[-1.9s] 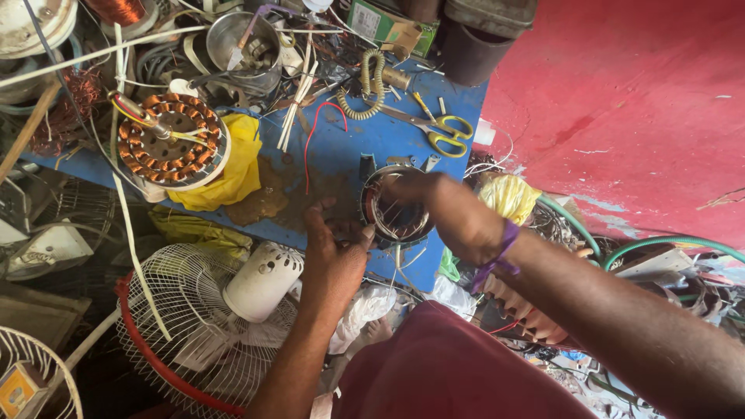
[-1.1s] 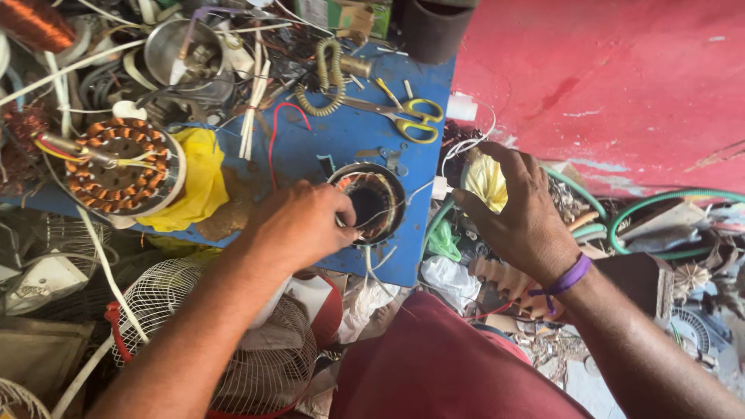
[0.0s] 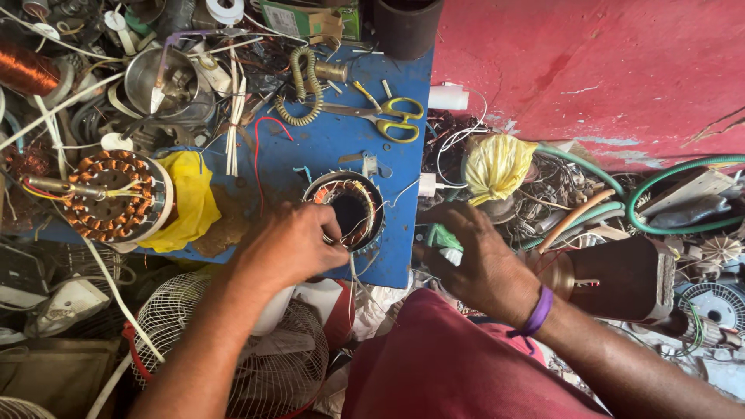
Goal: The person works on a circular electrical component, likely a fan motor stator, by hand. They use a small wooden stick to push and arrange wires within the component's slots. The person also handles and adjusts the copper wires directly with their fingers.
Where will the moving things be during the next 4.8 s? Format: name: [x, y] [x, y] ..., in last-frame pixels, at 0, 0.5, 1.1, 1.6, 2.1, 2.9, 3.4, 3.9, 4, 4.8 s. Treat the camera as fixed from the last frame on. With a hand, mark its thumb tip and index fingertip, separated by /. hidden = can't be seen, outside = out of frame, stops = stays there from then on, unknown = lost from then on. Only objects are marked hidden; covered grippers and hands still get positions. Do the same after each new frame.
round motor stator with copper windings in a finned housing: [345, 211] [343, 213] [323, 214] [327, 209] [326, 207] [325, 207] [321, 207] [329, 209] stops
left hand: [341, 251]/[333, 239] [297, 223]/[303, 207] [294, 223]/[287, 194] [293, 219]/[289, 194] [295, 221]/[288, 192] [297, 219]/[287, 192] [324, 242]/[313, 234] [324, 236]/[313, 224] [320, 236]/[319, 230] [314, 234]/[309, 224]
right hand: [417, 256]/[419, 219] [373, 245]/[361, 229] [340, 244]/[316, 240] [347, 231]/[336, 221] [358, 226]/[335, 221] [340, 226]/[319, 215] [329, 228]/[313, 221] [335, 229]/[317, 219] [337, 227]/[318, 212] [341, 211]/[332, 207]

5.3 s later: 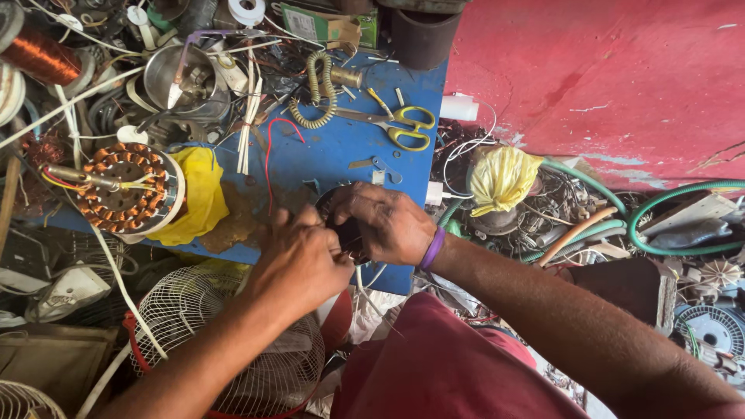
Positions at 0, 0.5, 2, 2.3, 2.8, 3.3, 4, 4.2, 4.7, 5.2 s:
round motor stator with copper windings in a finned housing: [347, 221] [343, 223] [337, 220] [334, 220] [344, 218] [345, 219] [347, 221] [349, 222] [349, 217] [364, 245]
left hand: [340, 258]/[331, 255] [351, 253]/[333, 266] [264, 235]/[256, 218] [362, 269]/[368, 268] [348, 275]/[356, 280] [346, 339]/[360, 339] [350, 280]/[346, 275] [352, 273]/[364, 292] [358, 268]/[367, 265] [402, 308]/[406, 304]
right hand: [357, 225]/[342, 216] [365, 226]/[344, 223] [357, 244]/[344, 230] [359, 257]/[346, 243] [366, 259]/[351, 244] [365, 260]/[350, 247] [370, 269]/[351, 219] [371, 267]/[353, 218] [371, 263]/[352, 215] [384, 257]/[355, 213]

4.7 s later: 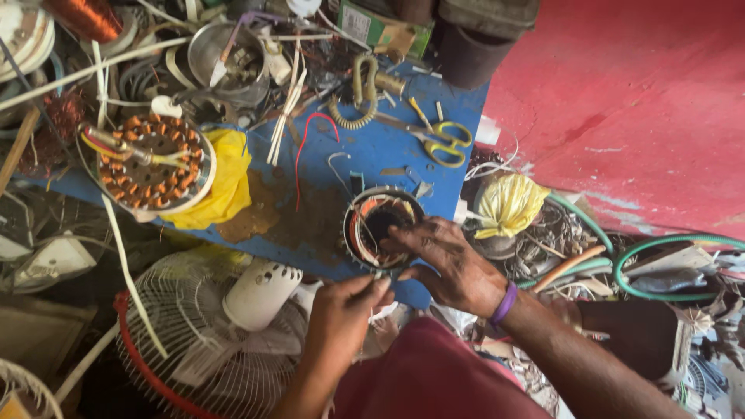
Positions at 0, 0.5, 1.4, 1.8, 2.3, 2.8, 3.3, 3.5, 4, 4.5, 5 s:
round motor stator with copper windings in a finned housing: [384, 228] [385, 255] [390, 266] [395, 270] [398, 276] [396, 283] [386, 263] [385, 253] [384, 238] [390, 240] [378, 222]
left hand: [385, 281]/[393, 278] [410, 321]/[414, 317] [390, 311]/[378, 292] [396, 310]/[377, 295] [393, 307]/[379, 293] [392, 292]/[383, 283] [400, 282]/[387, 284] [390, 280]/[374, 282] [395, 264]/[381, 267] [394, 270]/[383, 268] [397, 250]/[389, 247]
right hand: [404, 278]/[394, 228] [420, 274]/[399, 227] [405, 316]/[402, 303] [414, 318]/[398, 324] [417, 324]/[403, 332] [417, 328]/[407, 339] [417, 307]/[401, 317] [412, 304]/[398, 317] [398, 292]/[397, 314] [398, 305]/[399, 292] [417, 286]/[421, 276]

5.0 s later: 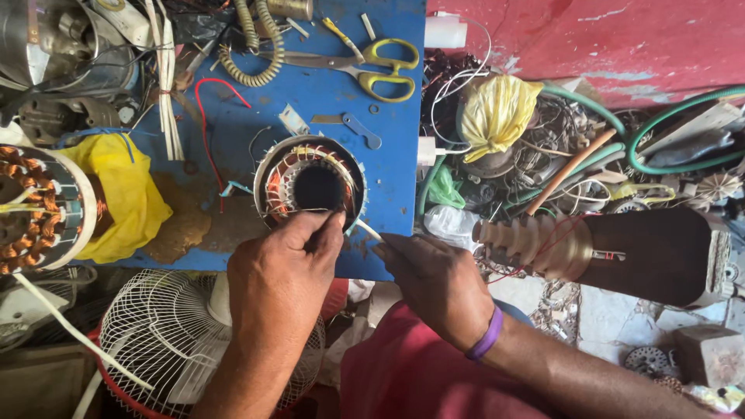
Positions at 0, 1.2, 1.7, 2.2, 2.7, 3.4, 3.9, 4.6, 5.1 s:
round motor stator with copper windings in a finned housing: [311, 189] [309, 189] [317, 187] [307, 195] [299, 183] [301, 178] [294, 175] stops
left hand: [340, 220]/[331, 217] [375, 242]/[365, 250] [344, 240]/[351, 200] [352, 250]/[331, 190] [334, 217]/[329, 176] [259, 174]/[252, 144] [248, 214]/[240, 188] [264, 218]/[256, 193] [279, 207]/[271, 191]
right hand: [380, 254]/[384, 240] [412, 266]/[409, 250] [371, 242]/[369, 228] [473, 225]/[475, 220] [384, 182]/[377, 165] [339, 200]/[357, 200] [331, 176]/[338, 168] [346, 159]/[342, 169] [326, 155]/[344, 180]

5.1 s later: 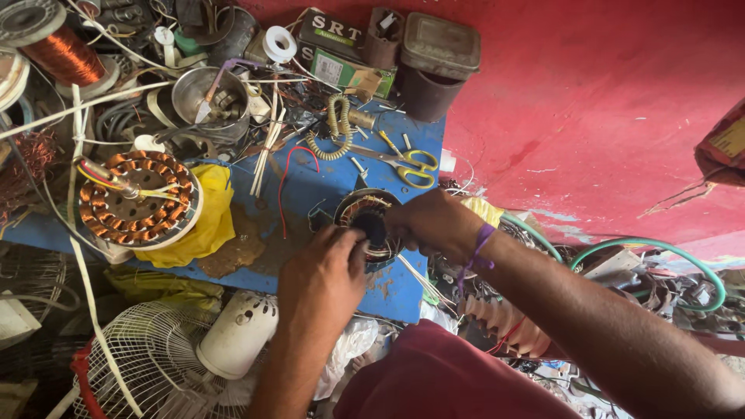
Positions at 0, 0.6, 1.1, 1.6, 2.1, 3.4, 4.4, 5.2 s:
left hand: [362, 247]/[358, 235] [388, 228]/[376, 232] [368, 239]/[374, 228] [352, 261]/[363, 252] [353, 257]/[367, 243] [355, 261]/[363, 248] [379, 243]/[367, 217] [393, 235]/[385, 229]
right hand: [390, 221]/[399, 240] [412, 241]/[408, 242] [418, 199]/[399, 214] [456, 179]/[432, 183] [470, 236]/[469, 213] [412, 279]/[415, 264] [382, 208]/[374, 198] [410, 222]/[398, 217]

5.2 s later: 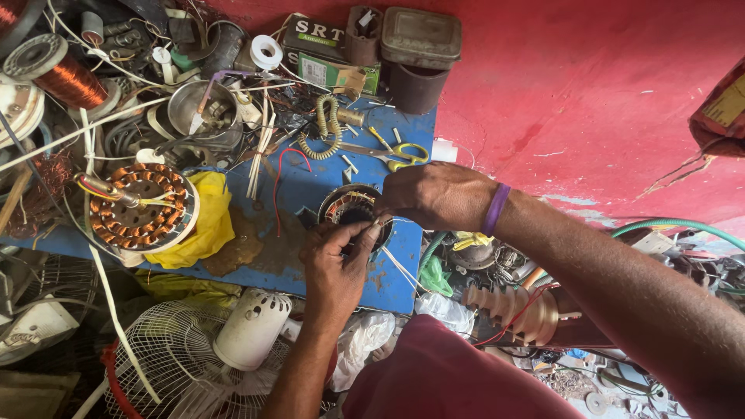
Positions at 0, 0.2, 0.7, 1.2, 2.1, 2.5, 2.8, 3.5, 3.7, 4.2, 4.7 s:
left hand: [377, 232]/[370, 227] [380, 238]/[373, 232] [383, 247]/[377, 241] [379, 253]/[378, 246] [390, 252]/[388, 246] [388, 261]/[383, 237] [386, 252]/[382, 237] [381, 251]/[374, 241] [383, 254]/[376, 240] [368, 249]/[365, 238] [327, 241]/[321, 235]
right hand: [392, 219]/[380, 214] [396, 219]/[383, 216] [398, 237]/[386, 230] [436, 220]/[416, 214] [423, 232]/[416, 227] [420, 231]/[418, 224] [419, 234]/[413, 226] [408, 246]/[399, 235] [407, 246]/[398, 236] [412, 222]/[394, 213] [325, 192]/[314, 195]

